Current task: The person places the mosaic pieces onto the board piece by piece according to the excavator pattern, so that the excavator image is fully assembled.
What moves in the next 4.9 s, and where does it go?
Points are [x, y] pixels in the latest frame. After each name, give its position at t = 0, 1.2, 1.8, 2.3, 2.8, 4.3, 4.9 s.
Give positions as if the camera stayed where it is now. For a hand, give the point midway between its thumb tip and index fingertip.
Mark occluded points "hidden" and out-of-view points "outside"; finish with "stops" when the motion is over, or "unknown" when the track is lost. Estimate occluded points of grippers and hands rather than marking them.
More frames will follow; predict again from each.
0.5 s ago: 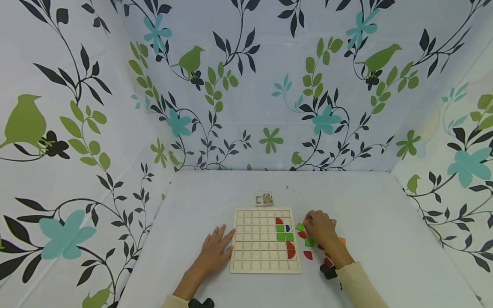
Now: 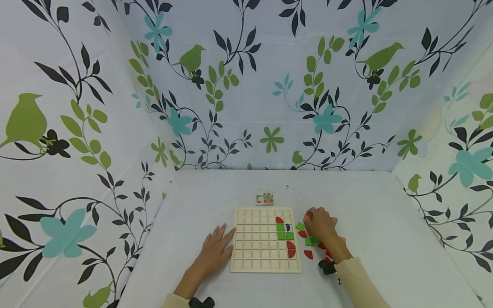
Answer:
orange square tile: [309, 214] [301, 218] [288, 239] [282, 243] stops
green square tile: [300, 226] [300, 226] [300, 226] [300, 226] [300, 226] [296, 227] [284, 251]
right hand: [302, 216] [297, 217] [281, 237] [275, 245] [276, 245] [289, 227] [277, 253]

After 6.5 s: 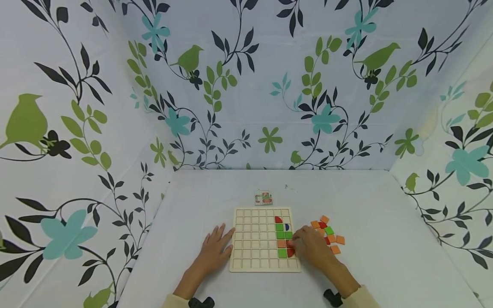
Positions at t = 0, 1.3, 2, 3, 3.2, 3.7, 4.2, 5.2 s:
orange square tile: [324, 220] [313, 211] [272, 210] [270, 219] stops
red quarter-circle tile: [322, 225] [322, 225] [322, 225] [322, 225] [322, 225] [320, 222] [318, 218] [309, 212]
right hand: [288, 241] [305, 212] [266, 215] [265, 221] [273, 219] [315, 221] [314, 220] [303, 214]

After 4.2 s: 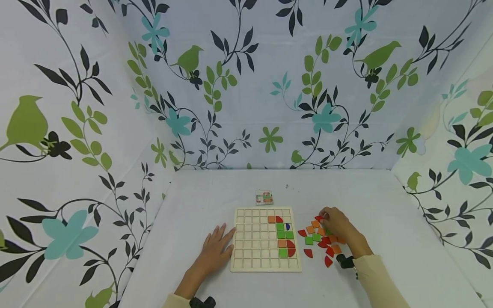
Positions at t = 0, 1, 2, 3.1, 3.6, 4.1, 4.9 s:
red quarter-circle tile: [319, 218] [310, 212] [272, 227] stops
orange square tile: [316, 224] [316, 224] [316, 224] [313, 224] [311, 218] [303, 215] [272, 234]
right hand: [315, 220] [304, 213] [267, 230] [308, 222] [304, 220] [296, 217] [267, 233]

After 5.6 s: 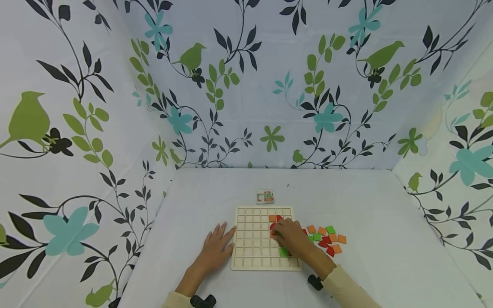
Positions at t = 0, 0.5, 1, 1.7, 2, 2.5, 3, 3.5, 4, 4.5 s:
orange square tile: [311, 229] [311, 229] [311, 228] [307, 223] [303, 222] [284, 231] [274, 242] stops
right hand: [268, 236] [281, 229] [307, 227] [300, 223] [296, 220] [276, 229] [268, 242] [267, 243] [278, 239] [324, 227]

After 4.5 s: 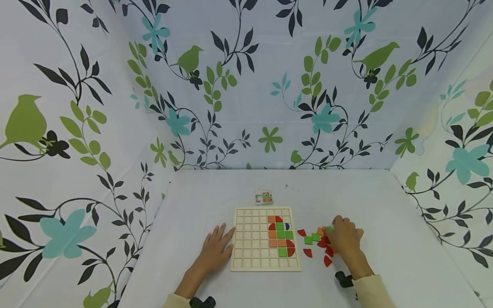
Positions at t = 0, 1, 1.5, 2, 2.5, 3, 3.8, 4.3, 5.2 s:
green square tile: [330, 228] [320, 222] [309, 220] [288, 231] [275, 250] stops
right hand: [323, 227] [313, 222] [302, 220] [282, 231] [268, 250] [268, 250] [268, 250] [268, 253] [268, 254]

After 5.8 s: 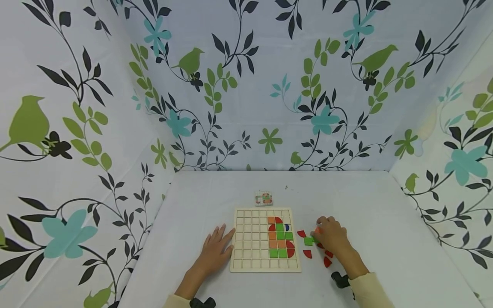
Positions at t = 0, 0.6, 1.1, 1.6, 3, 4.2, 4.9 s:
orange square tile: [317, 229] [315, 227] hidden hidden [315, 226] hidden [304, 224]
red quarter-circle tile: [302, 234] [302, 234] [301, 231] [303, 229] [263, 220] stops
right hand: [308, 229] [310, 227] [293, 232] [296, 228] [258, 221] [306, 226] [297, 224]

